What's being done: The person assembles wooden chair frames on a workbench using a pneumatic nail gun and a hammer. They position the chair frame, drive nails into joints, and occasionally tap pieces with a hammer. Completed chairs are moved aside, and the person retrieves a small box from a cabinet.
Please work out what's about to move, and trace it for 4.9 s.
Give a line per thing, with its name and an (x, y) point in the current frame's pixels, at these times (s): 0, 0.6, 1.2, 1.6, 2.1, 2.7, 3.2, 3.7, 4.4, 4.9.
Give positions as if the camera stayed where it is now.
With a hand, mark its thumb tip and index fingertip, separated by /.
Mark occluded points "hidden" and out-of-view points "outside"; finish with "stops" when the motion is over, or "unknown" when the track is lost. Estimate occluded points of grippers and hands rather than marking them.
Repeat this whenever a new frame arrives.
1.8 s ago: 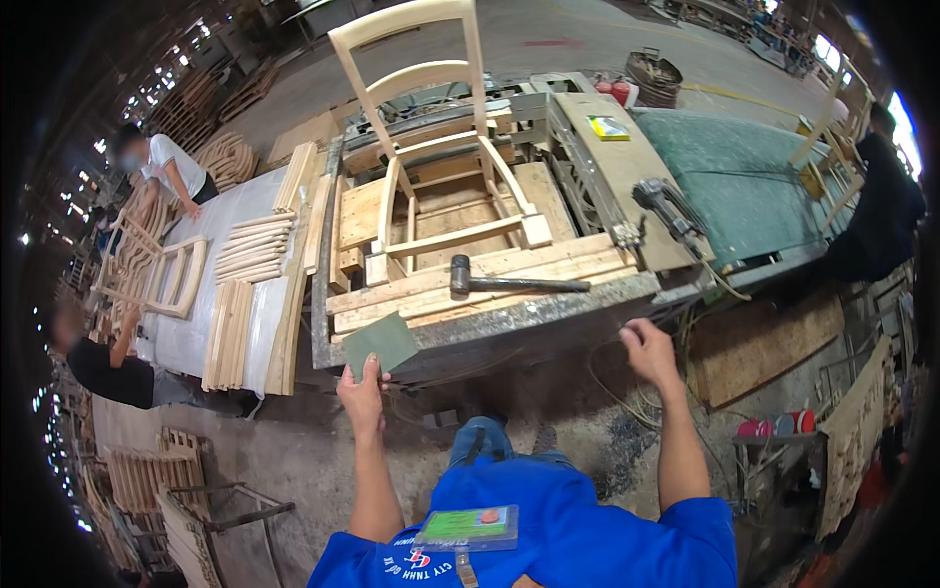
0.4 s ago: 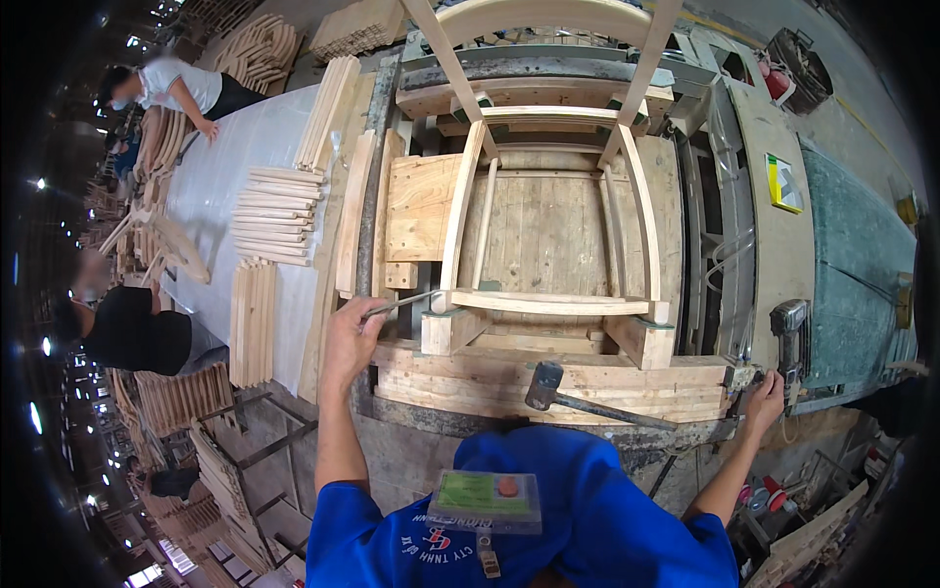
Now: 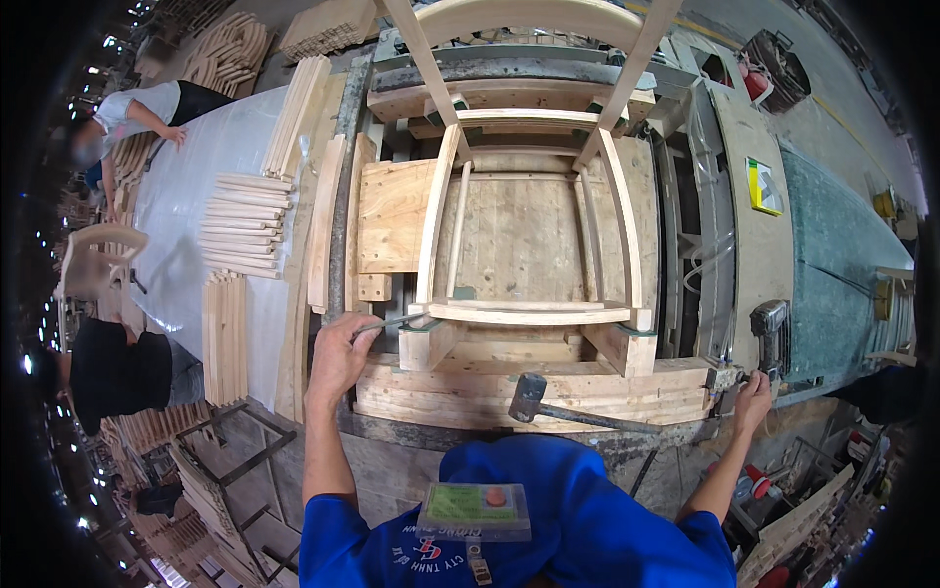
green rectangular pad: (391, 322) (384, 320) (388, 329) (401, 335) (411, 328) stops
left hand: (372, 333)/(374, 321) (362, 330)/(366, 319) (366, 340)/(370, 327) (375, 350)/(387, 330) (383, 336)/(393, 321) stops
right hand: (757, 371)/(753, 372) (757, 365)/(749, 373) (690, 286)/(695, 279) (619, 214)/(624, 228) (616, 233)/(624, 232) (746, 377)/(751, 380) (746, 378)/(751, 380) (747, 378)/(752, 378) (755, 366)/(754, 373) (754, 374)/(754, 377)

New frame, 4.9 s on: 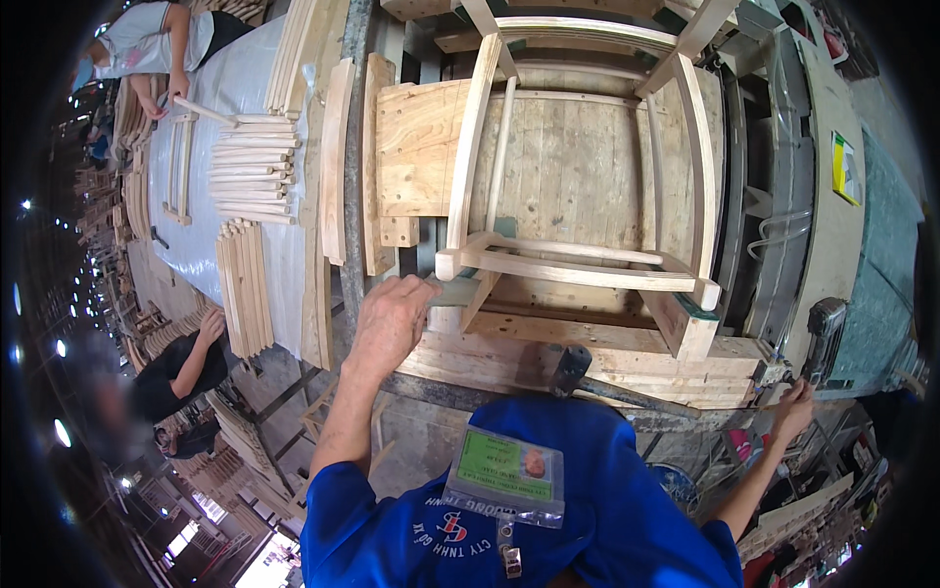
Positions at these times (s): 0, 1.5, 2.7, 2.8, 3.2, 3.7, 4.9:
pneumatic nail gun: (824, 335) (864, 332) (525, 258) (524, 256) (521, 254) (521, 252) (864, 333)
left hand: (419, 310)/(434, 292) (424, 322)/(417, 293) (493, 294)/(518, 285) (493, 295)/(516, 284) (498, 299)/(517, 286) (499, 294)/(521, 284) (441, 322)/(430, 288)
right hand: (800, 379)/(799, 380) (868, 326)/(879, 319) (553, 213)/(520, 225) (555, 212)/(519, 226) (547, 208)/(513, 224) (548, 203)/(519, 224) (853, 347)/(884, 334)

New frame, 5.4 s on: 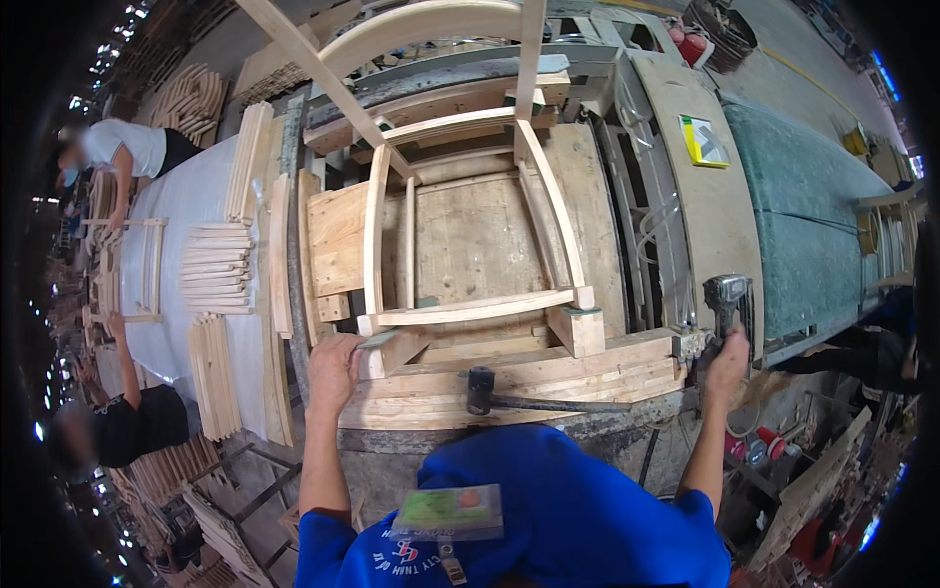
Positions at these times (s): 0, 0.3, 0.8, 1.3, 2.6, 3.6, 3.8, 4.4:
wooden chair frame: (455, 169) (455, 169) (457, 161) (457, 180) (510, 104) hidden hidden hidden
green rectangular pad: (373, 341) (377, 339) (336, 390) (377, 409) stops
left hand: (358, 352)/(361, 342) (362, 349)/(365, 339) (313, 391)/(316, 384) (340, 304)/(329, 298) (203, 174)/(249, 130) (889, 255)/(880, 257) (879, 245)/(870, 252) (874, 222)/(862, 214)
right hand: (728, 332)/(733, 319) (731, 324)/(743, 311) (554, 230)/(568, 210) (557, 220)/(564, 222) (806, 295)/(795, 216) (860, 361)/(860, 362) (854, 349)/(855, 350) (873, 290)/(872, 292)

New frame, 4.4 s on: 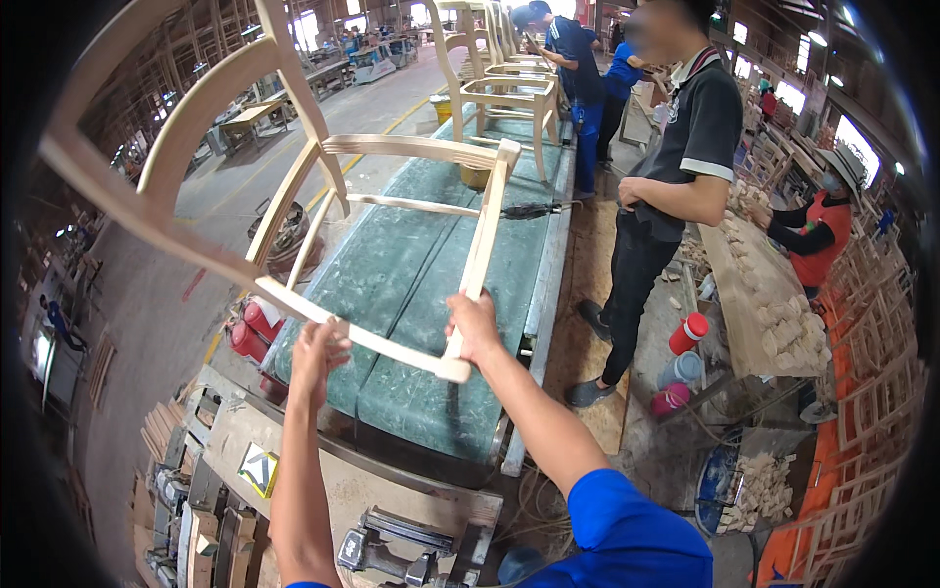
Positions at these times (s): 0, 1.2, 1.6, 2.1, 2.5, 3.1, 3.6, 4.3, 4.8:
wooden chair frame: (331, 213) (457, 217) stops
pneumatic nail gun: (394, 551) (394, 551) (396, 536) outside hidden hidden outside outside outside
left hand: (327, 319)/(332, 322) outside outside unknown
right hand: (450, 298)/(460, 292) (418, 552)/(408, 538) (414, 549)/(415, 531) outside unknown

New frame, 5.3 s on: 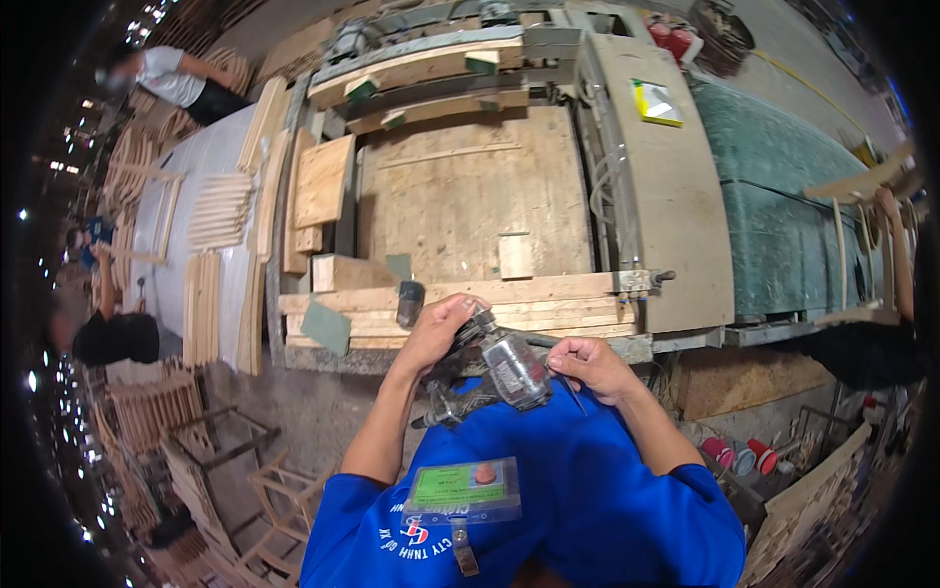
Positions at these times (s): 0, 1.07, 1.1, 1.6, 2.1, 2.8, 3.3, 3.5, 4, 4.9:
right hand: (552, 359)/(551, 361) (502, 315)/(505, 310) (502, 317)/(505, 310) (510, 309)/(501, 294) (510, 319)/(511, 313) (511, 324)/(512, 322) (514, 324)/(511, 315) (512, 317)/(514, 314) (519, 326)/(514, 316) (502, 310)/(498, 300)

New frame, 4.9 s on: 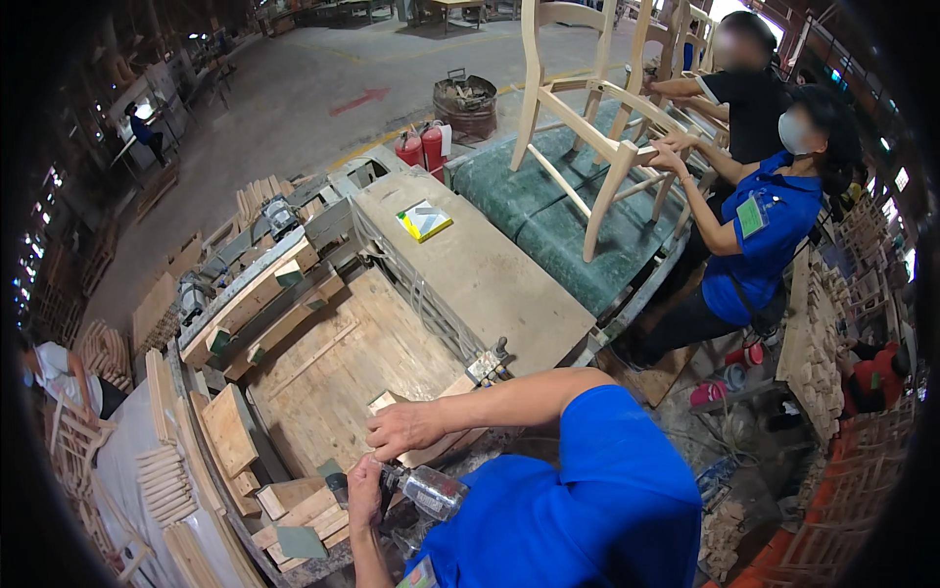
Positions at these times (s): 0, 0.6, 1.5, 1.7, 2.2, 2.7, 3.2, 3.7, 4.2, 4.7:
pneumatic nail gun: (423, 492) (422, 497) (435, 495) (431, 502) (416, 519) (420, 515) (423, 515) (429, 512) stops
strip of nails: hidden hidden hidden (394, 421) (402, 476) (399, 482) (421, 465) (408, 478) (405, 471) (406, 451)
left hand: (372, 457)/(386, 457) (367, 455)/(381, 454) (370, 467)/(379, 464) (365, 471)/(380, 477) (346, 485)/(365, 487) (352, 479)/(370, 483) (354, 479)/(372, 484) (364, 469)/(380, 474) (362, 463)/(379, 469) (363, 461)/(380, 467)
right hand: (397, 455)/(388, 450) (396, 485)/(386, 480) (383, 475)/(395, 469) (393, 437)/(393, 444) (402, 486)/(395, 494) (400, 489)/(386, 493) (425, 473)/(422, 481) (408, 488)/(398, 496) (408, 483)/(393, 487) (407, 463)/(399, 468)

